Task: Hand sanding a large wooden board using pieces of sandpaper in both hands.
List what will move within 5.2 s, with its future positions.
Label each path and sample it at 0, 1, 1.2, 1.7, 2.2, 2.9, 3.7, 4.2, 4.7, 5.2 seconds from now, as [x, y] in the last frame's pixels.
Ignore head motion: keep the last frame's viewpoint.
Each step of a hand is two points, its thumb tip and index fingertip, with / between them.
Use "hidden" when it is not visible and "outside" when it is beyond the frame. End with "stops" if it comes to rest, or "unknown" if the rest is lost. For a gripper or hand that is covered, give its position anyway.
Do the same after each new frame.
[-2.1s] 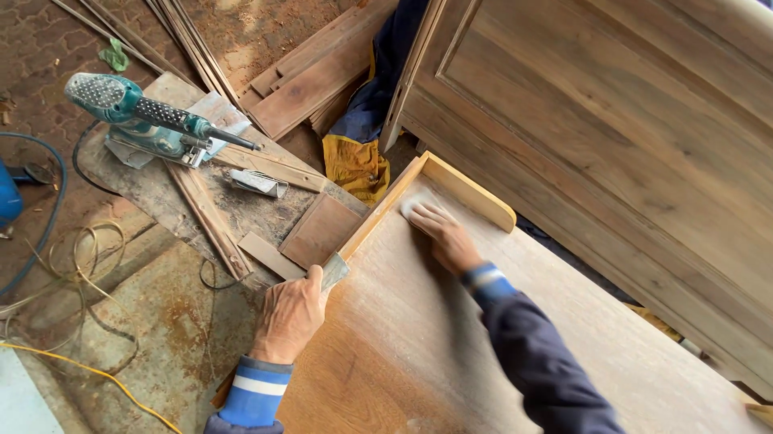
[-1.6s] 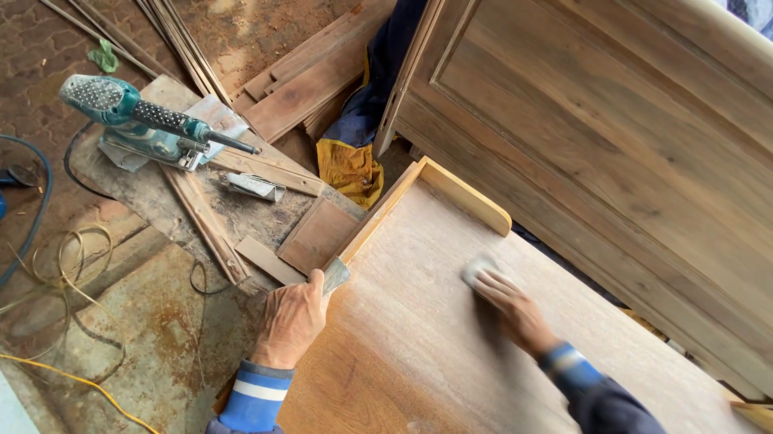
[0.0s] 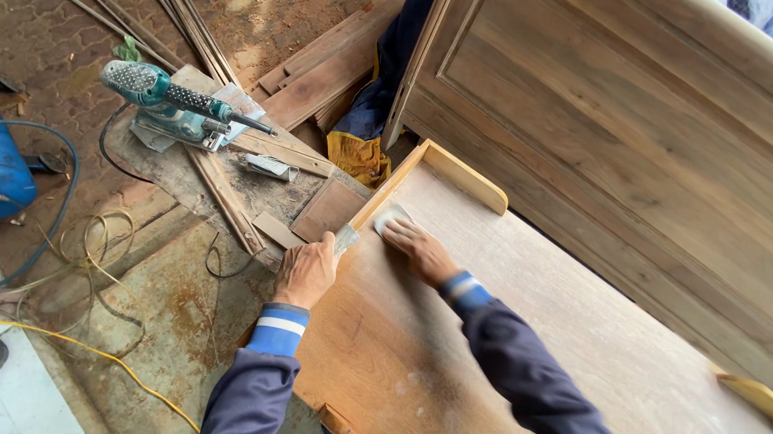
folded light grey sandpaper: [391, 221] [436, 297] [361, 243] [434, 310] [471, 330] [430, 294] [376, 233] [437, 230] [433, 182] [416, 196]
right hand: [414, 241]/[383, 227] [462, 322]/[431, 306] [386, 279]/[355, 257] [457, 339]/[425, 321] [491, 351]/[455, 335] [462, 325]/[425, 304] [399, 266]/[368, 243] [460, 249]/[434, 230] [423, 196]/[417, 186] [419, 206]/[414, 199]

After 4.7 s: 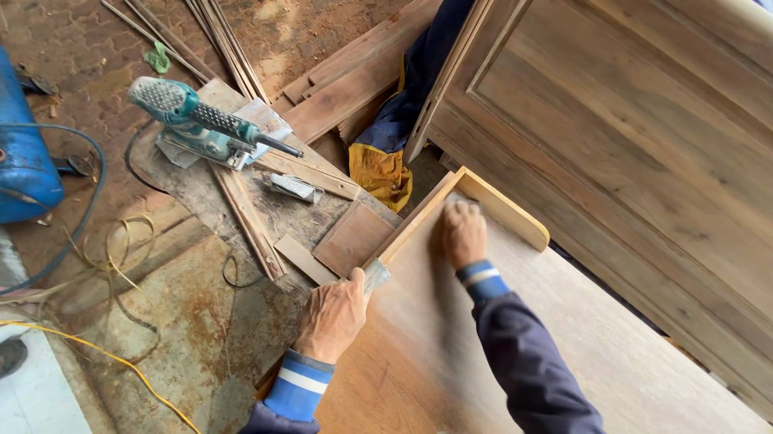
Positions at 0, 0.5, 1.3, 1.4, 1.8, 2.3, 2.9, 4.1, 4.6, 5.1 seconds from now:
folded light grey sandpaper: [460, 205] [441, 219] [433, 230] [454, 207] [463, 193] [460, 198] [416, 248] [447, 206] [473, 260] [512, 301]
right hand: [448, 219]/[443, 208] [444, 230]/[438, 222] [432, 244]/[422, 222] [440, 228]/[432, 212] [446, 211]/[440, 201] [451, 228]/[441, 213] [419, 267]/[406, 239] [466, 244]/[444, 218] [500, 285]/[469, 262] [523, 323]/[496, 304]

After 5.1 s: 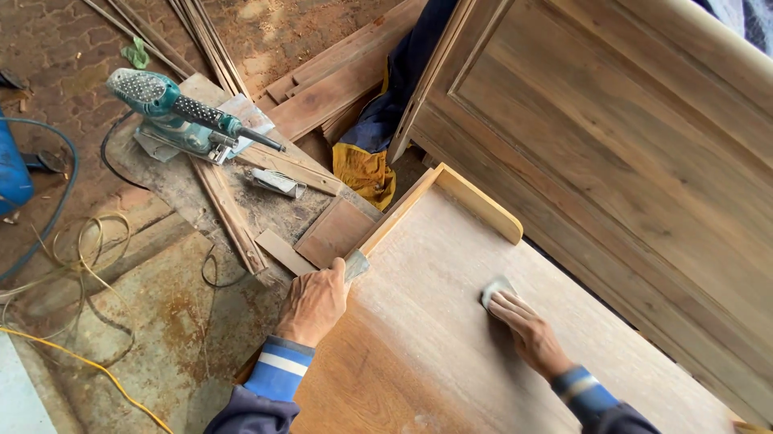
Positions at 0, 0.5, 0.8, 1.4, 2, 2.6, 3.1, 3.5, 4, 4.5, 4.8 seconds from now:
folded light grey sandpaper: [496, 293] [480, 293] [427, 264] [419, 267] [419, 295] [421, 308] [478, 336] [398, 278] [393, 243] [402, 248] [470, 287]
right hand: [507, 315]/[481, 296] [493, 317]/[467, 301] [454, 293]/[421, 270] [446, 292]/[416, 275] [441, 326]/[415, 306] [445, 338]/[416, 317] [489, 362]/[461, 342] [422, 309]/[395, 287] [423, 278]/[391, 254] [436, 280]/[401, 258] [498, 312]/[458, 291]

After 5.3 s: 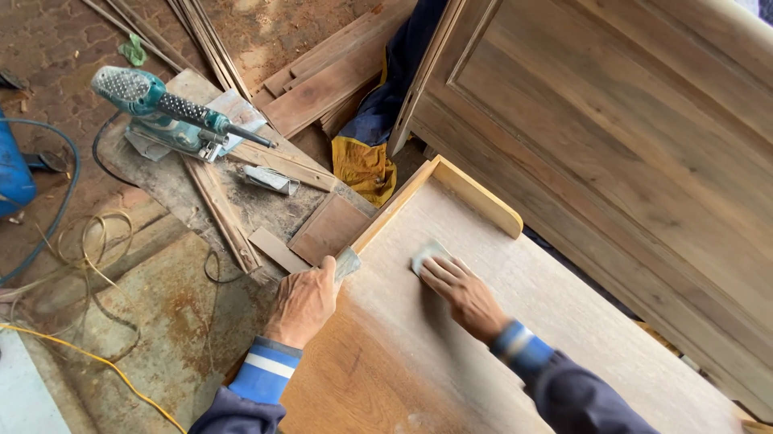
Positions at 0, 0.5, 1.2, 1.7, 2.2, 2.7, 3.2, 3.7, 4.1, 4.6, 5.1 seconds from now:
folded light grey sandpaper: [429, 259] [432, 245] [486, 248] [466, 220] [417, 187] [425, 202] [334, 245] [521, 321] [583, 424] stops
flat dark grey sandpaper: [345, 264] [346, 266] [344, 266] [344, 270] [324, 284] [302, 313] [304, 307] [323, 295] [419, 228] [477, 283] [489, 271]
left hand: [339, 276]/[326, 281] [335, 275]/[325, 278] [336, 277]/[324, 279] [331, 279]/[323, 286] [318, 297]/[308, 298] [291, 328]/[280, 329] [294, 326]/[282, 325] [310, 305]/[322, 268] [411, 235]/[427, 204] [493, 312]/[491, 267] [508, 304]/[500, 258]
right hand: [453, 283]/[417, 262] [465, 271]/[425, 248] [494, 267]/[472, 250] [493, 247]/[459, 223] [427, 208]/[415, 188] [420, 222]/[410, 212] [376, 246]/[347, 232] [513, 341]/[513, 325] outside/[574, 424] stops

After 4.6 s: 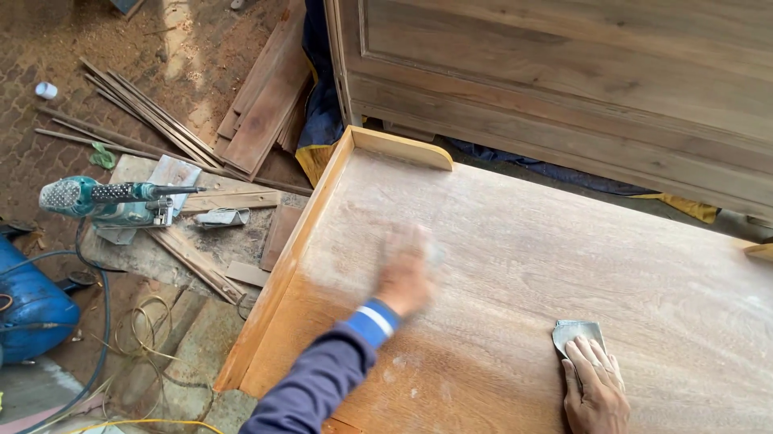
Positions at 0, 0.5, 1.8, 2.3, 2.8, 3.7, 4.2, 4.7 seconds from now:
folded light grey sandpaper: [577, 338] [573, 340] [572, 352] [573, 348] [573, 340] [561, 354] [554, 355] [547, 356]
flat dark grey sandpaper: [417, 247] [424, 231] [436, 252] [365, 213] [387, 208] [525, 234] [368, 164] [407, 196]
left hand: [441, 267]/[425, 227] [452, 254]/[431, 215] [431, 266]/[433, 240] [396, 230]/[382, 202] [415, 235]/[416, 197] [519, 241]/[521, 206] [381, 166]/[366, 148] [419, 214]/[424, 183]
right hand: [566, 361]/[570, 342] [561, 363]/[566, 343] [556, 378]/[562, 356] [560, 375]/[565, 352] [564, 365]/[568, 346] [548, 375]/[555, 358] unknown

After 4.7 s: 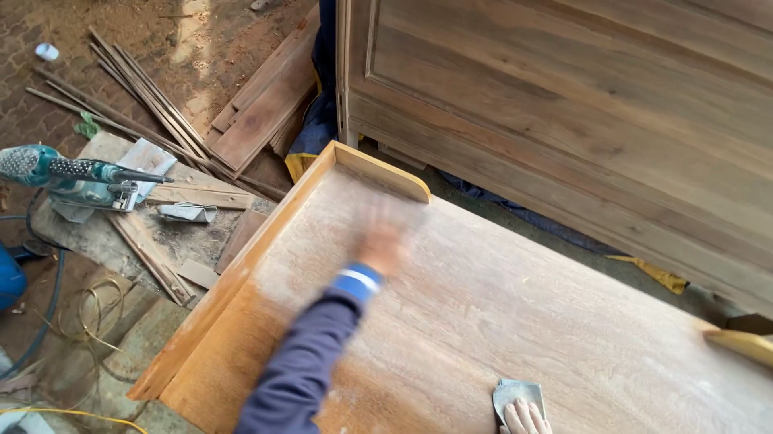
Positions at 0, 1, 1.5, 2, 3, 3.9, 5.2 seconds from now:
folded light grey sandpaper: [517, 399] [619, 427] [629, 430] [628, 427] [621, 433] [566, 311] [441, 303]
flat dark grey sandpaper: [396, 217] [560, 382] [514, 350] [451, 314] [336, 250] [311, 254] [299, 259]
left hand: [406, 237]/[415, 207] [560, 382]/[559, 333] [503, 367]/[501, 317] [459, 343]/[455, 295] [358, 262]/[331, 232] [339, 264]/[314, 236] [326, 269]/[302, 241]
right hand: [503, 421]/[510, 405] outside/[609, 426] outside/[616, 429] outside/[616, 427] outside/[618, 432] [522, 333]/[519, 325] [471, 345]/[470, 315]

